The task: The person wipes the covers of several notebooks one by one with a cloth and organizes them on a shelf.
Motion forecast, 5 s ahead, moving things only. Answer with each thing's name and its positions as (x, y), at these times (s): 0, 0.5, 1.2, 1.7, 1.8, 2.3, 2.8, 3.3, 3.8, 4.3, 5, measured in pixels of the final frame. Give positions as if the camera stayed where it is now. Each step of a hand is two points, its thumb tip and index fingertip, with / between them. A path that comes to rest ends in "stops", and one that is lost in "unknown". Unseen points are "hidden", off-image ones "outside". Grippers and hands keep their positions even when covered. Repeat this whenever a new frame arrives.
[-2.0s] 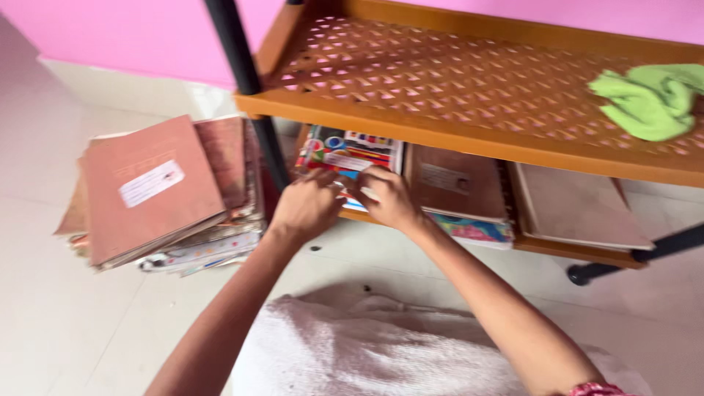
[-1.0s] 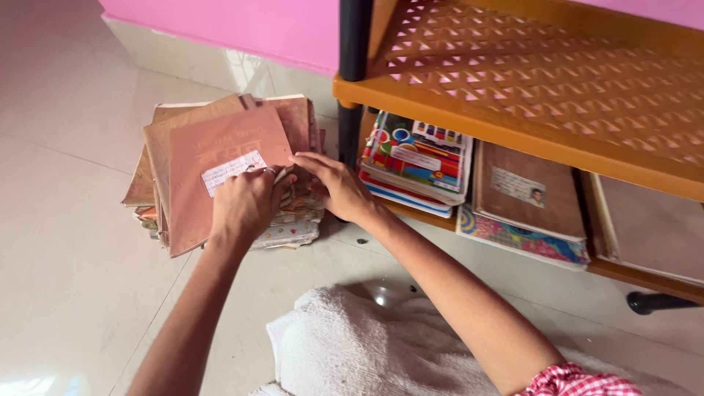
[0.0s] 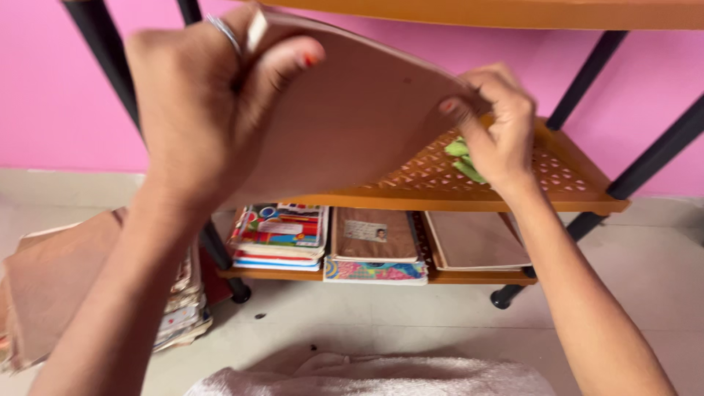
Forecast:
brown paper-covered notebook with white label: (336, 110) (391, 160) (397, 168) (395, 168) (396, 171) (388, 171) (400, 176) (403, 174) (395, 174) (389, 165) (397, 169)
green cloth: (464, 160) (476, 146) (467, 133) (427, 134) (397, 140) (376, 142) (409, 175) (396, 166) (404, 140) (447, 139) (509, 138)
left hand: (317, 50)/(283, 57) (387, 213)/(406, 201) (393, 191)/(359, 155) (401, 192)/(359, 149) (402, 193)/(357, 142) (405, 198)/(357, 127) (399, 186)/(361, 136) (373, 180)/(355, 148) (357, 182)/(338, 143) (363, 172)/(361, 174) (392, 167)/(396, 167)
right hand: (442, 103)/(448, 96) (461, 176)/(472, 138) (477, 154)/(476, 127) (424, 153)/(423, 137) (405, 163)/(400, 144) (386, 166)/(375, 152) (406, 200)/(408, 182) (412, 186)/(391, 168) (409, 164)/(396, 144) (452, 165)/(441, 144) (503, 138)/(519, 132)

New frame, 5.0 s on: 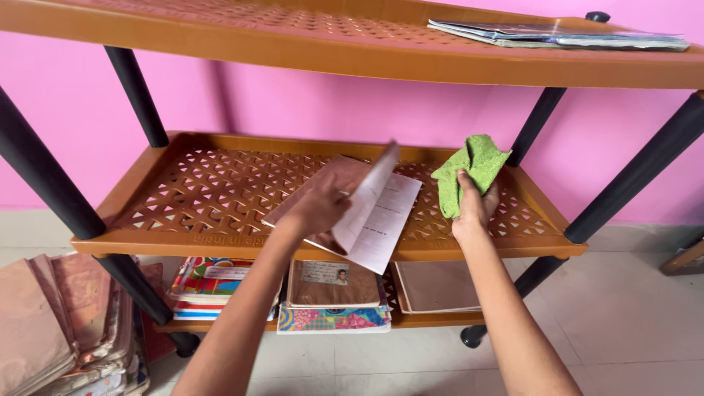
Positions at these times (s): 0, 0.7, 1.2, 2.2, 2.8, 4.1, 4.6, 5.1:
brown paper-covered notebook with white label: (350, 207) (334, 203) (340, 205) (339, 205) (339, 203) (345, 203) (353, 198) (361, 198)
green cloth: (468, 173) (362, 192) (431, 165) (400, 164) (422, 154) (447, 177) (457, 171) (463, 172)
left hand: (346, 202)/(351, 201) (332, 210)/(330, 214) (349, 216)/(363, 207) (340, 197)/(342, 201) (340, 194)/(345, 203) (361, 253)/(377, 226) (413, 217)/(413, 196) (428, 248)/(399, 238)
right hand: (461, 172)/(478, 166) (382, 212)/(361, 207) (431, 176)/(426, 174) (407, 192)/(402, 149) (402, 176)/(423, 149) (451, 187)/(463, 162) (456, 181)/(479, 162) (464, 180)/(486, 163)

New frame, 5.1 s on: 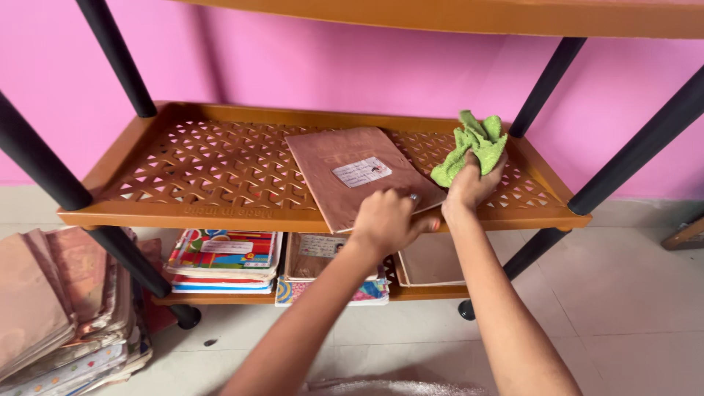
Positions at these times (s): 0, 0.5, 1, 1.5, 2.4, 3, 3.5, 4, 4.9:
brown paper-covered notebook with white label: (361, 174) (349, 163) (361, 136) (343, 144) (371, 136) (345, 141) (345, 137) (367, 130) (346, 118)
green cloth: (471, 146) (495, 142) (352, 135) (414, 122) (331, 149) (415, 118) (429, 115) (323, 154) (428, 145)
left hand: (432, 227)/(401, 216) (355, 194)/(335, 185) (331, 155)/(309, 155) (334, 153)/(317, 159) (333, 154)/(317, 155) (331, 150)/(317, 156) (325, 150)/(313, 155) (319, 145)/(304, 146) (317, 139)/(306, 154)
right hand: (472, 155)/(497, 136) (486, 159)/(532, 134) (371, 146)/(342, 126) (401, 144)/(403, 103) (357, 145)/(341, 132) (405, 148)/(406, 103) (404, 142)/(419, 107) (352, 156)/(325, 140) (424, 154)/(450, 125)

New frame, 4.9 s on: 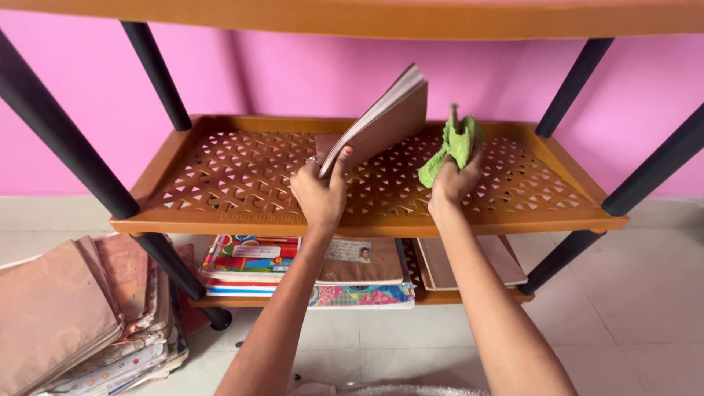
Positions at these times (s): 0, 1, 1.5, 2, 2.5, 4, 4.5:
brown paper-covered notebook with white label: (374, 126) (378, 177) (381, 184) (386, 188) (400, 176) (390, 190) (382, 188)
green cloth: (453, 148) (442, 136) (431, 144) (374, 141) (347, 183) (394, 137) (414, 162)
left hand: (347, 147)/(337, 161) (363, 192)/(329, 140) (359, 197)/(309, 166) (368, 202)/(297, 145) (353, 178)/(307, 155) (334, 190)/(320, 169) (337, 189)/(325, 170)
right hand: (450, 157)/(475, 129) (440, 161)/(453, 134) (441, 158)/(441, 144) (393, 160)/(364, 142) (375, 208)/(352, 188) (400, 157)/(383, 139) (433, 186)/(409, 156)

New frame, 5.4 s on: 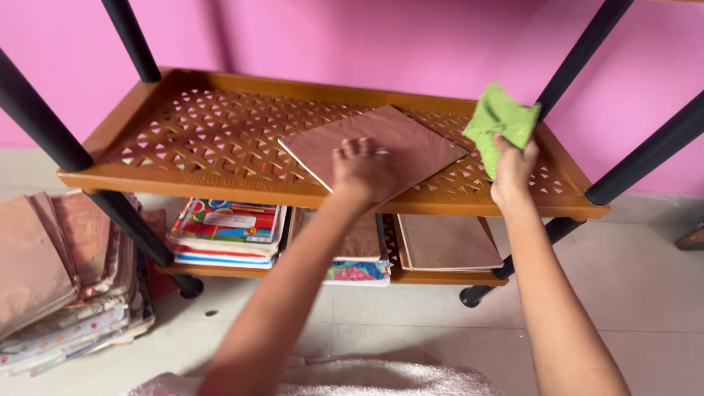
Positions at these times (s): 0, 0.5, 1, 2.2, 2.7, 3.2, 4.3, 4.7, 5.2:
brown paper-covered notebook with white label: (372, 152) (367, 153) (358, 152) (298, 138) (289, 132) (297, 134) (326, 69) (386, 175) (429, 98)
green cloth: (500, 124) (498, 122) (500, 123) (388, 95) (374, 99) (405, 100) (425, 129) (422, 111) (419, 169)
left hand: (390, 166)/(379, 154) (462, 167)/(447, 150) (466, 171)/(461, 147) (339, 182)/(340, 156) (336, 168)/(339, 148) (335, 177)/(342, 139) (257, 33)/(268, 63) (326, 195)/(334, 166) (374, 129)/(342, 115)
right hand: (497, 135)/(502, 119) (496, 136)/(508, 117) (498, 136)/(508, 119) (399, 135)/(388, 96) (385, 137)/(385, 97) (403, 122)/(417, 75) (421, 135)/(431, 127) (404, 149)/(408, 144) (438, 147)/(438, 133)

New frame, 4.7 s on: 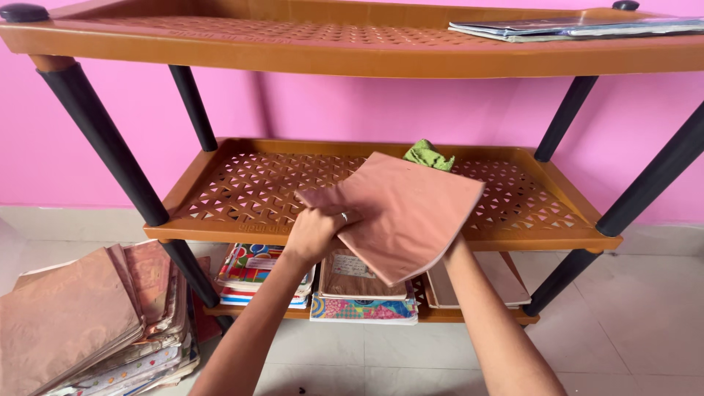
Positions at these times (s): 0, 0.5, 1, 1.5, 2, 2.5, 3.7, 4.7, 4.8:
brown paper-covered notebook with white label: (398, 215) (420, 155) (421, 173) (371, 198) (398, 222) (403, 220) (400, 207) stops
green cloth: (428, 157) (430, 208) (503, 187) (475, 148) (401, 192) (359, 175) (429, 191) (382, 163) (395, 162)
left hand: (349, 234)/(354, 209) (380, 181)/(356, 172) (375, 186)/(351, 169) (344, 193)/(304, 168) (356, 211)/(342, 198) (352, 216)/(341, 193) (361, 212)/(347, 188) stops
right hand: (415, 191)/(419, 186) (445, 187)/(444, 175) (502, 181)/(499, 179) (477, 162)/(479, 130) (417, 211)/(402, 185) (383, 192)/(355, 177) (442, 196)/(413, 180) (391, 181)/(375, 165) (410, 185)/(392, 167)

